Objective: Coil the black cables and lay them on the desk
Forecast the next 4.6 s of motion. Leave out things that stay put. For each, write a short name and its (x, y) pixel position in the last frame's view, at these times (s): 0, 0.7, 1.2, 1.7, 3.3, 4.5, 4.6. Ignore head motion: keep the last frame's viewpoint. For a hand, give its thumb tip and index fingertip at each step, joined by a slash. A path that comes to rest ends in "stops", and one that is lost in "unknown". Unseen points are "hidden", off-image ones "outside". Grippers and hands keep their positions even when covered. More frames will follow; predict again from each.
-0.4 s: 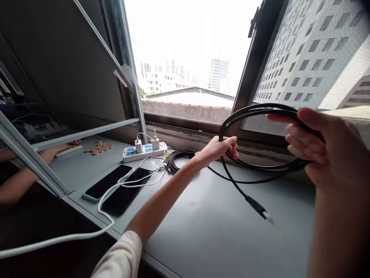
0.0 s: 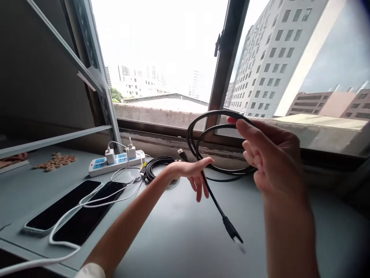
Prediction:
black HDMI cable: (223, 147) (220, 120) (216, 142) (215, 141) (195, 174) (207, 180) (207, 180)
left hand: (214, 160)/(210, 193) (193, 121)/(196, 136) (203, 130)/(197, 132) (198, 122)/(182, 144) (197, 151)/(189, 162) (215, 193)/(214, 184) (213, 193)/(210, 184)
right hand: (234, 123)/(233, 121) (235, 114)/(233, 122) (225, 124)/(230, 121) (218, 132)/(214, 141) (215, 172)/(202, 153) (221, 176)/(220, 176) (223, 177)/(224, 178)

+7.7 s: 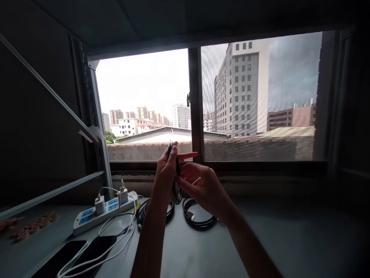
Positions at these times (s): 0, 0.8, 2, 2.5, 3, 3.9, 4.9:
black HDMI cable: (176, 174) (211, 174) (181, 167) (201, 164) (209, 166) (213, 167) (220, 186)
left hand: (178, 146)/(180, 143) (170, 152)/(178, 154) (195, 153)/(183, 136) (164, 150)/(155, 137) (153, 148)/(172, 157) (207, 162)/(209, 197) (199, 158)/(201, 177)
right hand: (177, 177)/(175, 178) (259, 144)/(250, 142) (210, 155)/(205, 157) unknown

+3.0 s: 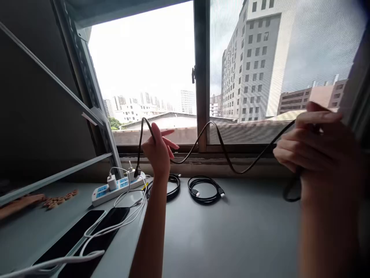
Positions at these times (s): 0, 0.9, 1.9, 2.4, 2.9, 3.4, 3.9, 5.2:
black HDMI cable: (217, 143) (221, 143) (227, 164) (224, 155) (230, 137) (217, 141) (218, 144) (213, 158)
left hand: (155, 125)/(176, 136) (214, 139)/(216, 174) (204, 137)/(207, 157) (201, 139)/(200, 156) (229, 154)/(240, 168) (195, 130)/(195, 136) (206, 133)/(204, 139) (204, 133)/(203, 144)
right hand: (307, 106)/(284, 125) (237, 120)/(231, 142) (237, 138)/(229, 137) (233, 135)/(256, 158) (251, 131)/(273, 163) (231, 126)/(233, 138) (239, 124)/(231, 112) (221, 134)/(217, 142)

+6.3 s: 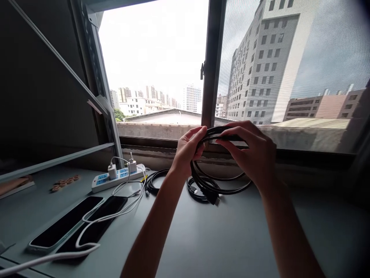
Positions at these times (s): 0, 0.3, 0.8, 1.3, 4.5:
black HDMI cable: (221, 160) (217, 163) (217, 155) (206, 172) (199, 185)
left hand: (208, 128)/(209, 130) (206, 129)/(204, 136) (209, 145)/(206, 143) (195, 167)/(196, 159) (178, 166)/(174, 173)
right hand: (217, 140)/(222, 137) (216, 139)/(218, 137) (228, 131)/(228, 132) (218, 165)/(210, 157) unknown

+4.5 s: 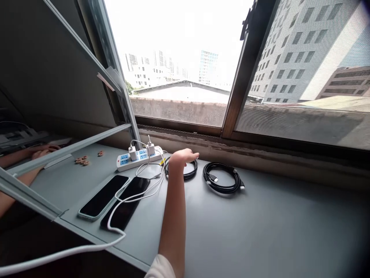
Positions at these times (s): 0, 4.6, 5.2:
left hand: (200, 155)/(194, 160) (212, 125)/(218, 128) (190, 110)/(202, 118)

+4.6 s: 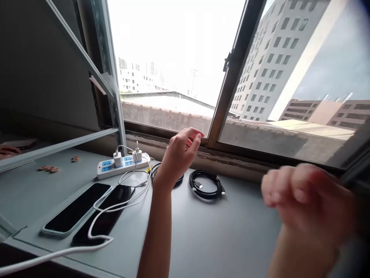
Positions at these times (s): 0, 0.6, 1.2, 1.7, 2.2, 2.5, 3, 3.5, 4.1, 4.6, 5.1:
left hand: (202, 137)/(206, 139) (187, 124)/(196, 131) (141, 125)/(147, 126) (172, 143)/(175, 150) (181, 157)/(181, 160) (180, 150)/(182, 153) (189, 141)/(190, 144) (186, 136)/(186, 137) (154, 143)/(157, 143) (162, 133)/(166, 132) (161, 136)/(161, 138)

